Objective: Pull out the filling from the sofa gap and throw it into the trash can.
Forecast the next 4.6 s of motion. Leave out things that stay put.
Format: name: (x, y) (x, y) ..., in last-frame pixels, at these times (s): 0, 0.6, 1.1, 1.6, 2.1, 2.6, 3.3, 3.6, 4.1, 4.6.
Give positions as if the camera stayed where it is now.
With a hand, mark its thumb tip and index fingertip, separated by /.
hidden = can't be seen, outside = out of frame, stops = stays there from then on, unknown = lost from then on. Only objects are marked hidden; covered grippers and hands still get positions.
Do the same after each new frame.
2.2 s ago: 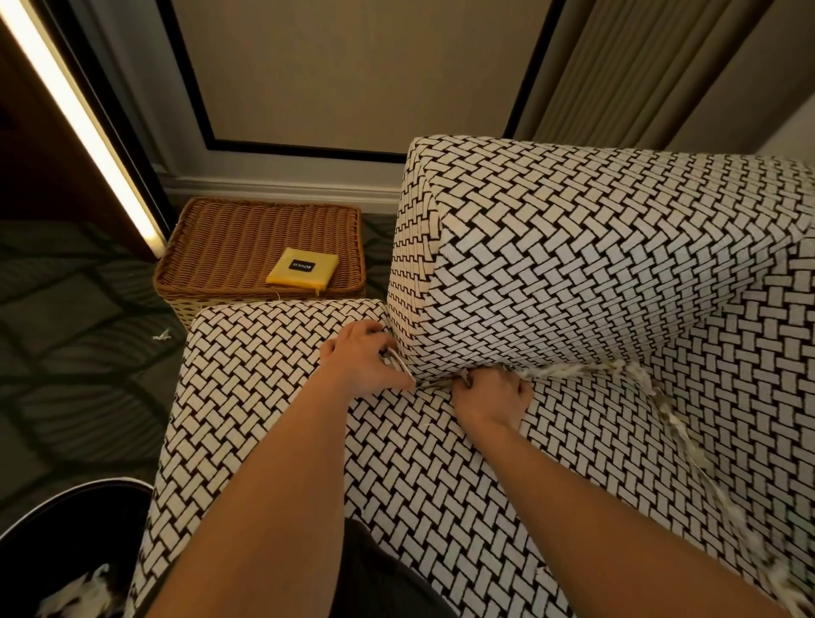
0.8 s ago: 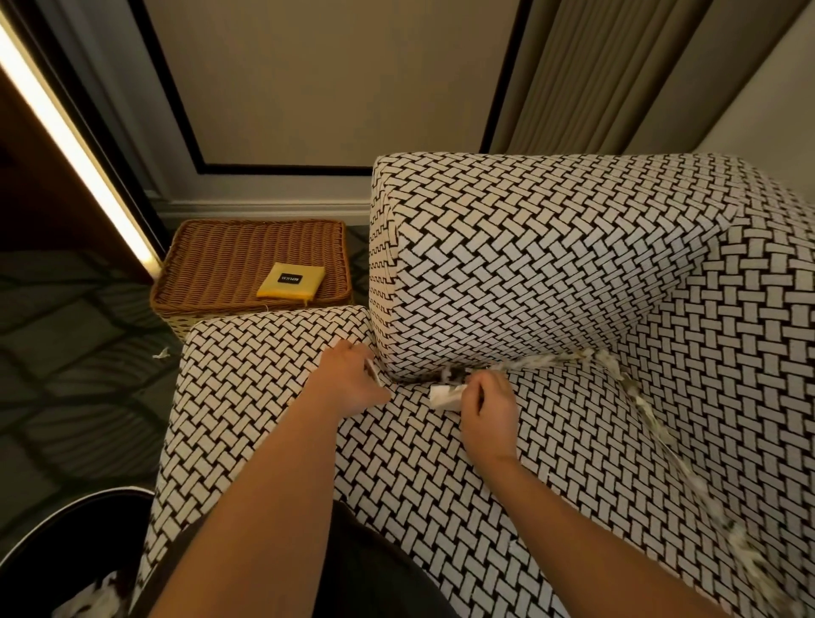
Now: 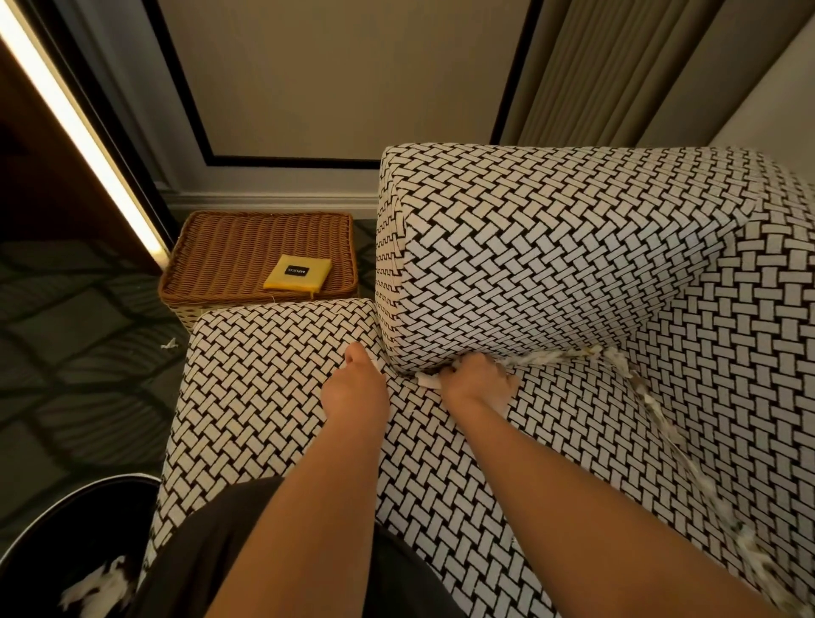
small white paper scraps: hidden hidden hidden (401, 382) (405, 387) (402, 387) (407, 392) (410, 393) (418, 404) (277, 411)
crumpled printed white paper: hidden hidden (497, 373) (495, 378) (475, 389) (433, 397) (497, 386) (486, 395) (476, 420) (349, 367)
white tissue wad: (540, 357) (540, 357) (525, 359) (535, 366) (531, 373) stops
teal wrapper: hidden hidden (540, 372) (558, 387) stops
left hand: (369, 381)/(349, 360) (374, 382)/(357, 343) (379, 379)/(370, 363) (394, 390)/(381, 366) (403, 397)/(395, 388) (402, 392)/(393, 390) (413, 400)/(403, 393) (414, 399)/(405, 397) (422, 420)/(421, 402) (276, 445)/(299, 430)
right hand: (449, 363)/(463, 369) (484, 362)/(483, 361) (508, 376)/(497, 378) (490, 383)/(517, 370) (465, 394)/(479, 378) (426, 402)/(434, 387) (494, 400)/(514, 371) (490, 410)/(509, 390) (479, 431)/(477, 423) (300, 399)/(292, 422)

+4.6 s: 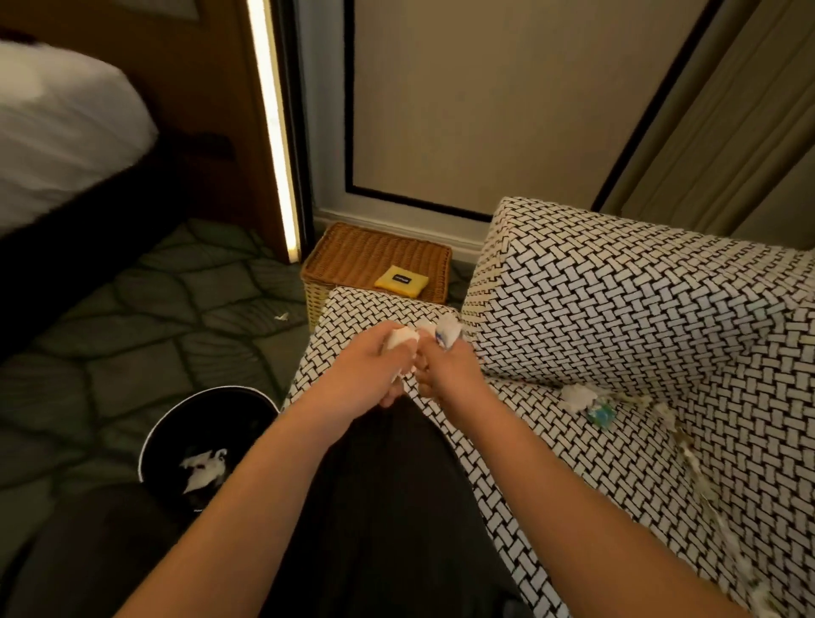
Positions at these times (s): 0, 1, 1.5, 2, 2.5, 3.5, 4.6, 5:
small white paper scraps: (401, 338) (211, 397) (217, 404) (216, 456) (216, 456) hidden hidden hidden
crumpled printed white paper: (447, 331) (250, 374) (245, 401) (240, 450) (240, 450) (240, 450) hidden hidden
left hand: (412, 340)/(424, 339) (195, 381)/(210, 380) (190, 372)/(204, 388) (191, 406)/(205, 411) (192, 362)/(201, 372) (440, 369)/(416, 360) (552, 439)/(549, 391) (573, 418)/(577, 371)
right hand: (419, 332)/(412, 344) (223, 373)/(224, 392) (218, 399)/(214, 412) (228, 416)/(237, 417) (253, 361)/(255, 366) (530, 431)/(534, 406) (589, 402)/(616, 392) (590, 393)/(614, 395)

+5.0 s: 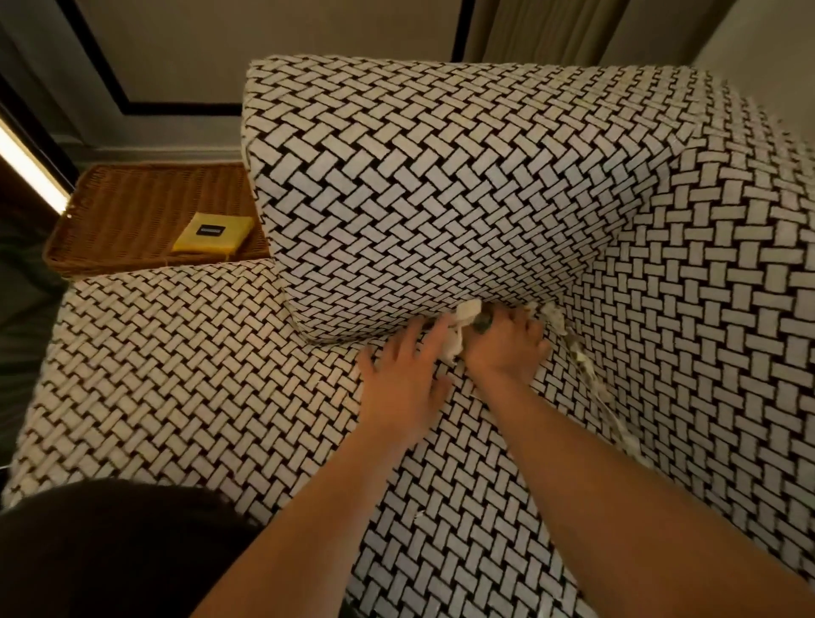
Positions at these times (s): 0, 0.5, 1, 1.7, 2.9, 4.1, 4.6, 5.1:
white tissue wad: (460, 326) (450, 330) (458, 328) (448, 325) (455, 334) (449, 410) (443, 374) (436, 347)
left hand: (448, 369)/(441, 308) (414, 346)/(423, 328) (451, 342)/(444, 319) (416, 350)/(421, 327) (434, 320)/(426, 343) (424, 385)/(423, 399) (424, 366)/(424, 375) (417, 337)/(417, 346)
right hand: (468, 321)/(495, 312) (495, 310)/(492, 313) (500, 305)/(497, 309) (471, 314)/(474, 314) (473, 309)/(485, 321) (456, 366)/(476, 351) (457, 322)/(490, 320) (446, 315)/(474, 324)

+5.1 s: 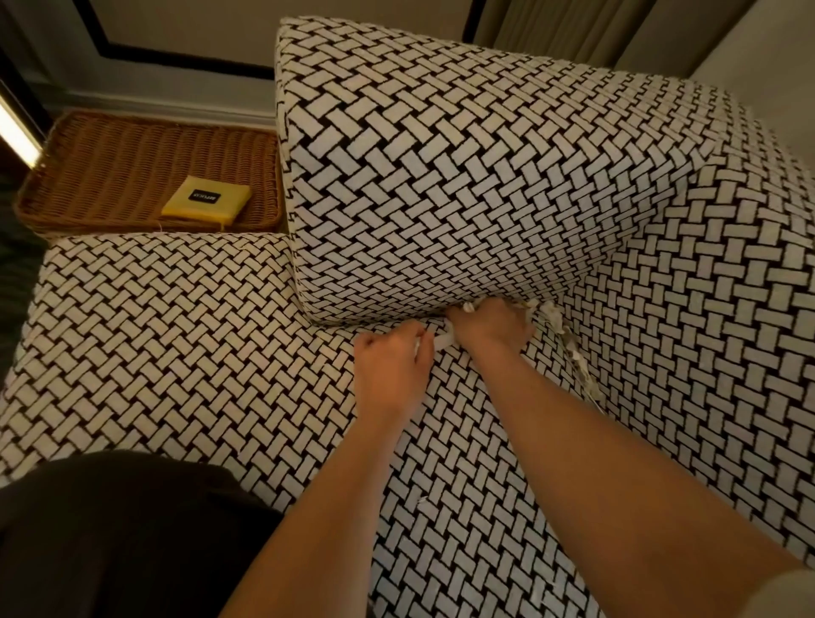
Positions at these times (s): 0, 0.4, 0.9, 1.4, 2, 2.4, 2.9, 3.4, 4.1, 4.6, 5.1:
white tissue wad: (443, 338) (442, 341) (432, 343) (428, 347) (387, 392) (229, 351) outside outside outside stops
left hand: (426, 327)/(424, 335) (422, 328)/(422, 339) (420, 331)/(422, 344) (408, 322)/(409, 340) (341, 336)/(349, 370) (126, 311)/(151, 345) outside outside outside outside outside/(8, 377)
right hand: (451, 306)/(476, 317) (461, 306)/(476, 312) (449, 308)/(466, 313) (445, 316)/(451, 318) (412, 364)/(401, 376) (244, 307)/(242, 329) outside outside outside outside (41, 350)/(42, 367)

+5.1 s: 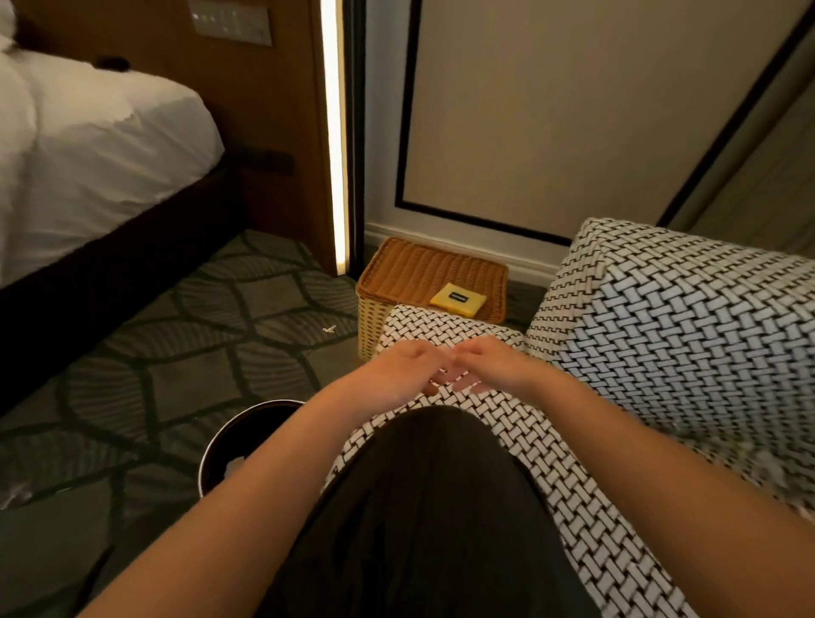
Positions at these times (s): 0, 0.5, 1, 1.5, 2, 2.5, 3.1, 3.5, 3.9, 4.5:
yellow and white paper scrap: hidden (734, 443) (734, 443) (738, 444) (732, 445) (727, 445) (691, 466) (654, 475) (570, 386) (326, 372)
left hand: (451, 344)/(458, 359) (632, 432)/(627, 440) (651, 460)/(638, 429) (699, 454)/(666, 425) (684, 424)/(662, 430) (679, 423)/(676, 428) (665, 455)/(679, 466) (598, 465)/(607, 473) (516, 364)/(520, 377) (286, 388)/(290, 408)
right hand: (446, 354)/(435, 364) (683, 487)/(678, 474) (709, 447)/(751, 460) (695, 438)/(723, 446) (698, 434)/(710, 451) (732, 442)/(727, 451) (699, 463)/(696, 453) (668, 470)/(655, 467) (577, 381)/(566, 376) (317, 365)/(320, 370)

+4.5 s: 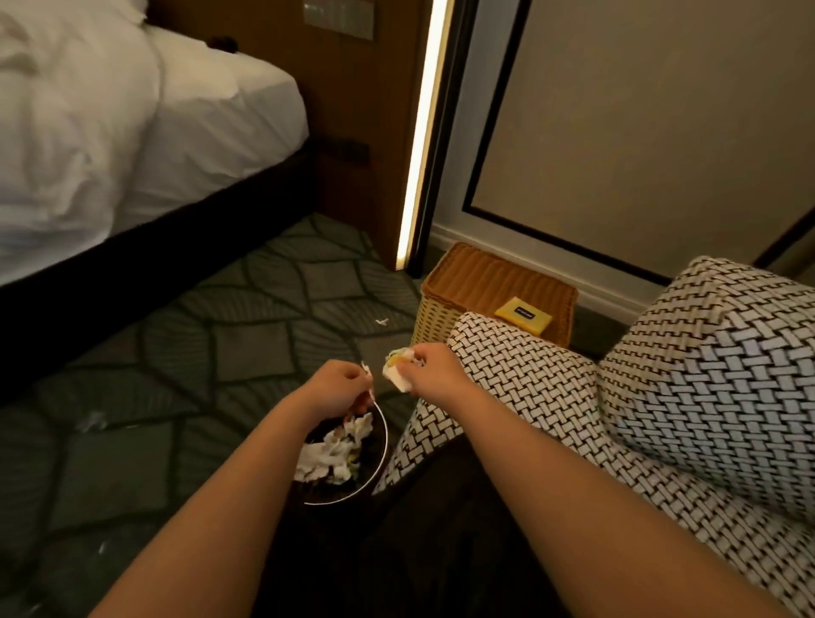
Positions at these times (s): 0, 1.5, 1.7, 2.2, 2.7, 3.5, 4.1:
yellow and white paper scrap: (399, 367) (288, 441) (288, 441) (288, 441) (288, 441) hidden hidden
left hand: (367, 377)/(370, 397) (344, 399)/(346, 420) (356, 393)/(366, 415) (482, 358)/(495, 385) (696, 438)/(702, 469) (752, 535)/(747, 536) (748, 519)/(740, 529)
right hand: (400, 360)/(399, 365) (361, 404)/(358, 406) (379, 392)/(374, 394) (493, 358)/(483, 357) (655, 449)/(644, 455) outside outside

